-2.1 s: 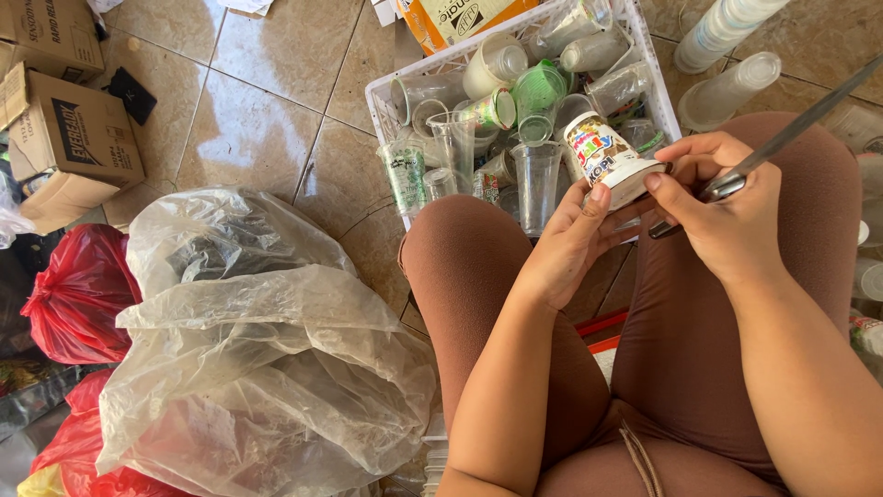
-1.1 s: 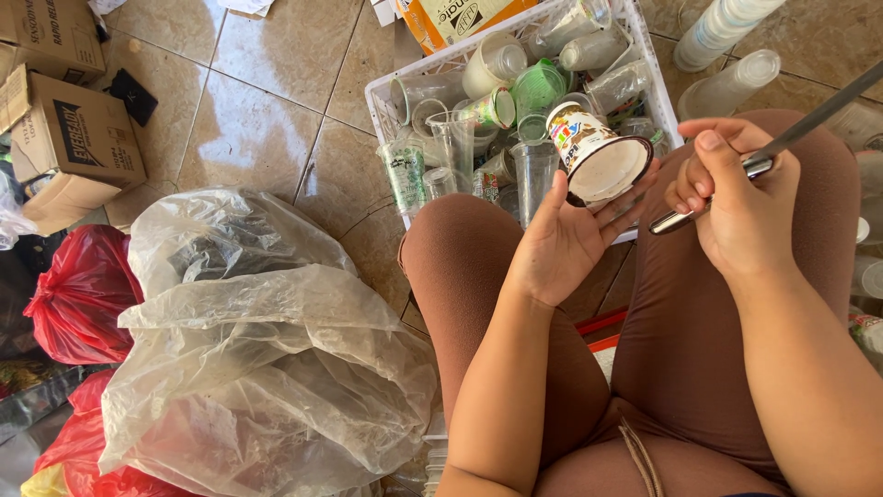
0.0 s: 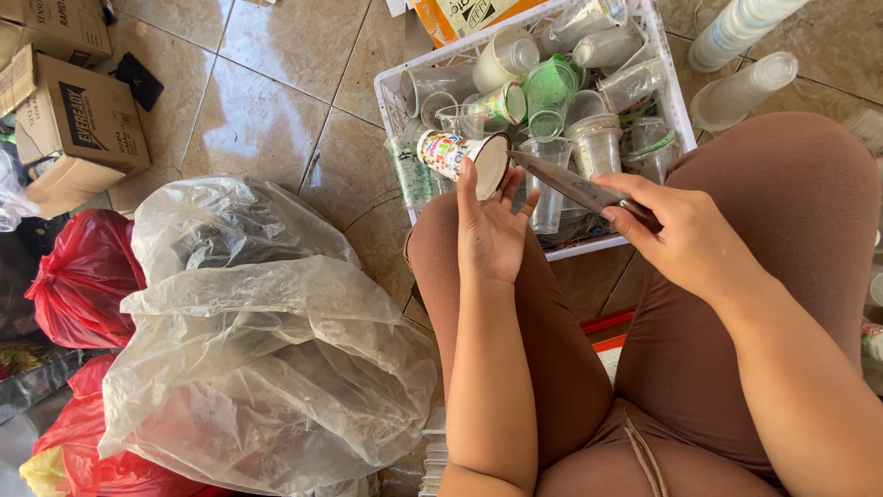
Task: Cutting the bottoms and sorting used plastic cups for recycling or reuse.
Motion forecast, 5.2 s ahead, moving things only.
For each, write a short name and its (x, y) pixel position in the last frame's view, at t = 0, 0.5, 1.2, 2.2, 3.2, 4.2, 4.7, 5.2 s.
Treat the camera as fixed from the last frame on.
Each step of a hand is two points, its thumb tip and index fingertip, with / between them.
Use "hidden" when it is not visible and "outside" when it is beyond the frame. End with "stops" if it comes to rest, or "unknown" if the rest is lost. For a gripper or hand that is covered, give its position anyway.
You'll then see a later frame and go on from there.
white printed Kopi jelly cup: (461, 157) (476, 158) (531, 168) (617, 161) (625, 168) (471, 139) (491, 138) (491, 142)
kitchen knife: (586, 193) (583, 180) (685, 125) (718, 121) (734, 128) (590, 186) (597, 181) (599, 182)
left hand: (465, 170)/(500, 155) (497, 170)/(506, 162) (484, 162)/(556, 152) (607, 183)/(599, 167) (577, 181)/(642, 177) (480, 175)/(505, 144) (488, 179)/(518, 162) (473, 176)/(513, 158)
right hand: (611, 222)/(598, 178) (621, 200)/(595, 174) (673, 169)/(685, 124) (665, 173)/(712, 142) (677, 177)/(720, 148) (625, 207)/(607, 177) (634, 205)/(612, 170) (635, 207)/(617, 173)

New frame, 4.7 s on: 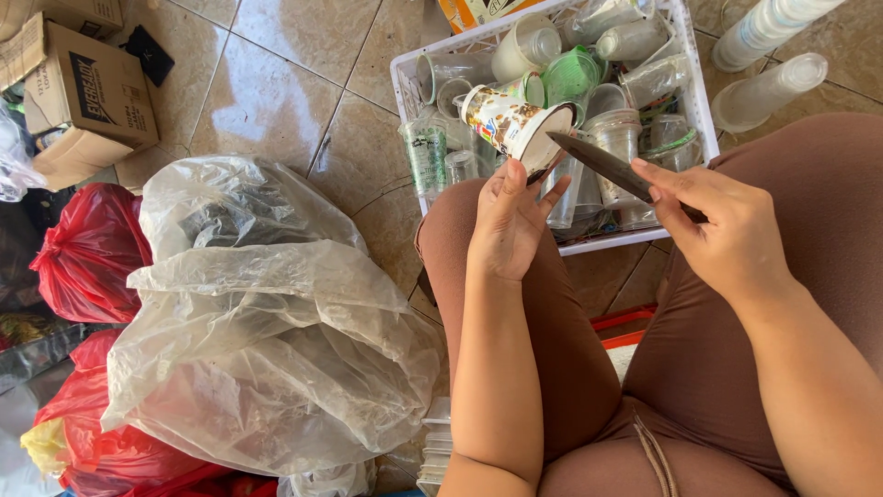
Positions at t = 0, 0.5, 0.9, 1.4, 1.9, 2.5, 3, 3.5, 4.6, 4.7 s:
white printed Kopi jelly cup: (515, 126) (515, 130) (508, 130) (529, 128) (561, 130) (516, 129) (504, 128) (538, 127) (551, 130) (541, 129)
left hand: (510, 167)/(540, 152) (495, 164)/(536, 147) (486, 163)/(524, 135) (514, 164)/(546, 154) (552, 173)/(581, 159) (500, 168)/(537, 133) (490, 165)/(526, 115) (529, 166)/(570, 121) (543, 170)/(582, 126) (534, 167)/(574, 121)
right hand: (658, 201)/(638, 164) (658, 204)/(643, 167) (659, 210)/(644, 172) (657, 206)/(645, 165) (661, 199)/(653, 154) (650, 209)/(639, 165) (648, 212)/(635, 174) (657, 204)/(646, 161) stops

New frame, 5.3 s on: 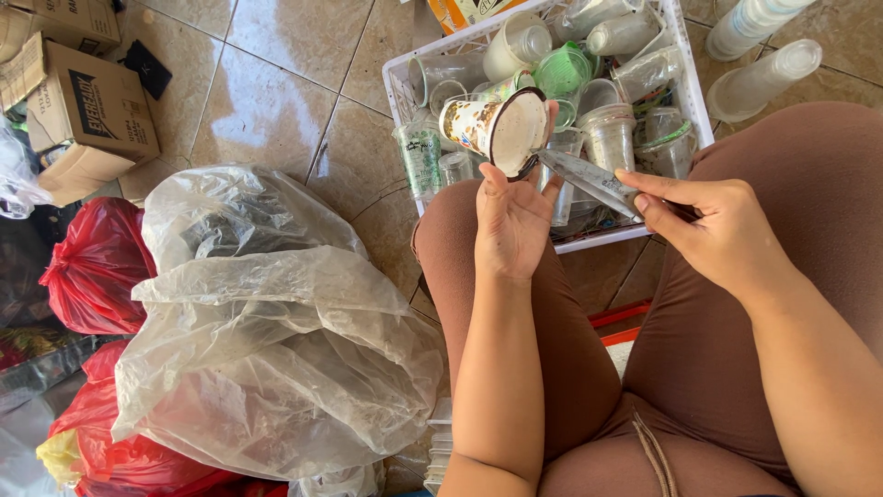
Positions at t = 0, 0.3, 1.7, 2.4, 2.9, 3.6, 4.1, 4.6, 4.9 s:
white printed Kopi jelly cup: (493, 128) (520, 130) (509, 131) (508, 129) (534, 130) (494, 132) (493, 133) (531, 134) (507, 133)
kitchen knife: (613, 189) (613, 183) (609, 186) (603, 196) (607, 194) (597, 206) (594, 206) (609, 206) (596, 206)
left hand: (482, 173)/(519, 139) (521, 174)/(548, 127) (505, 173)/(542, 111) (504, 173)/(546, 114) (542, 183)/(576, 124) (492, 175)/(525, 119) (502, 174)/(531, 114) (546, 184)/(571, 145) (515, 176)/(546, 118)
right hand: (642, 212)/(627, 176) (643, 208)/(631, 170) (642, 210)/(628, 172) (630, 213)/(613, 181) (623, 203)/(608, 172) (621, 218)/(602, 187) (616, 218)/(599, 188) (621, 205)/(603, 179) (614, 215)/(596, 188)

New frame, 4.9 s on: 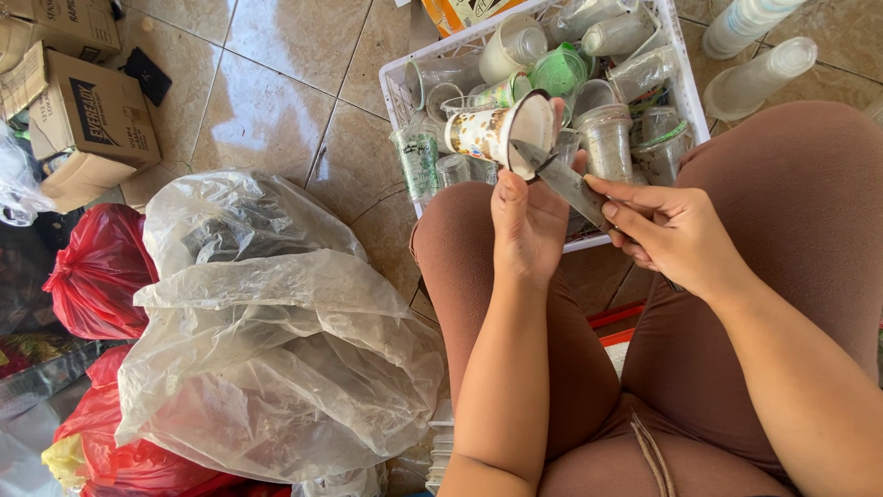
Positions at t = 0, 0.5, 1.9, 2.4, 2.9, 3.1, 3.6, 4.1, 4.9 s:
white printed Kopi jelly cup: (499, 134) (468, 138) (509, 138) (513, 140) (514, 140) (515, 140) (540, 134) (580, 139) (678, 186)
kitchen knife: (590, 206) (578, 216) (646, 170) (647, 170) (645, 170) (645, 170) (648, 164) (692, 139) (830, 135)
left hand: (508, 177)/(539, 119) (466, 171)/(489, 112) (466, 167)/(516, 115) (468, 172)/(520, 115) (469, 172)/(519, 116) (469, 172)/(519, 116) (512, 156)/(552, 121) (621, 182)/(554, 146) (655, 249)/(612, 162)
right hand: (608, 214)/(591, 188) (603, 228)/(582, 201) (661, 177)/(645, 139) (662, 176)/(646, 138) (661, 175)/(645, 137) (661, 176)/(644, 136) (663, 174)/(648, 133) (671, 176)/(690, 117) (739, 205)/(777, 104)

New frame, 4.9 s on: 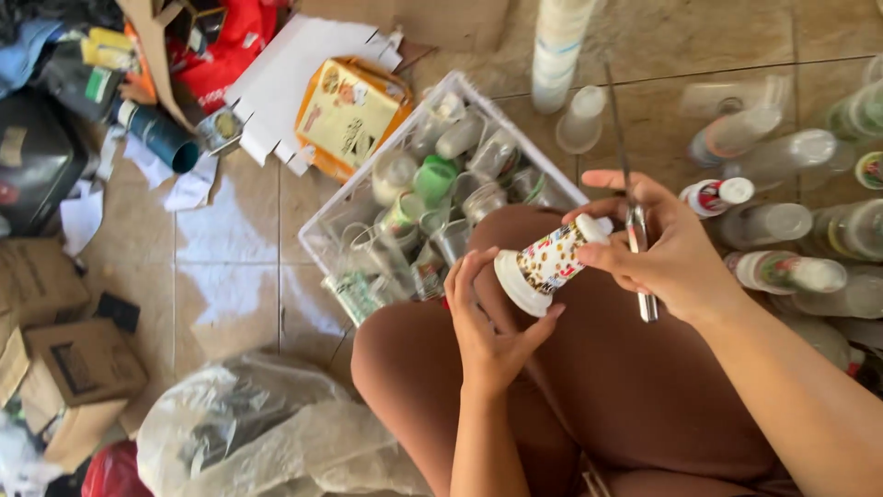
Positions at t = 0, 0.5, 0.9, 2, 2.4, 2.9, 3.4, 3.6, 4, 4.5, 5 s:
white printed Kopi jelly cup: (548, 262) (807, 214) outside outside (823, 153) (782, 159) (794, 160) (792, 165) (810, 158) (771, 228) (756, 228)
kitchen knife: (631, 200) (870, 194) outside hidden outside (825, 118) (845, 117) (822, 127) (871, 118) (804, 190) (794, 193)
left hand: (556, 315)/(492, 258) (604, 338)/(544, 260) (574, 323)/(511, 259) (512, 305)/(478, 259) (504, 299)/(474, 258) (509, 305)/(486, 263) (505, 305)/(487, 264) (507, 301)/(493, 265) (510, 301)/(504, 267) stops
right hand: (594, 268)/(590, 184) (832, 223)/outside outside outside (834, 146)/(880, 163) (789, 158)/(823, 154) (808, 159)/(837, 164) (805, 168)/(833, 157) (826, 157)/(869, 170) (784, 233)/(813, 215) (776, 232)/(810, 209)

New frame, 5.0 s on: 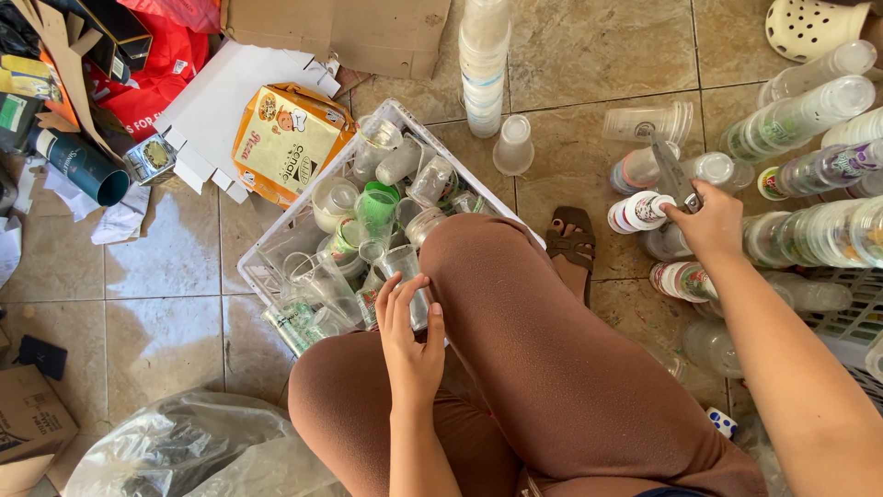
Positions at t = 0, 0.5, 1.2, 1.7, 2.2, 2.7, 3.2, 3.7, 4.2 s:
white printed Kopi jelly cup: (650, 208) (653, 208) (661, 197) (727, 269) (720, 279) (758, 271) (787, 248) (724, 279) (724, 271)
kitchen knife: (673, 174) (670, 168) (676, 172) (751, 235) (742, 251) (792, 231) (843, 201) (744, 257) (759, 266)
right hand: (665, 210)/(688, 186) (671, 205)/(682, 184) (675, 207)/(694, 166) (745, 275)/(774, 252) (736, 286)/(772, 264) (784, 266)/(817, 263) (818, 238)/(847, 231) (736, 289)/(769, 263) (720, 288)/(762, 268)

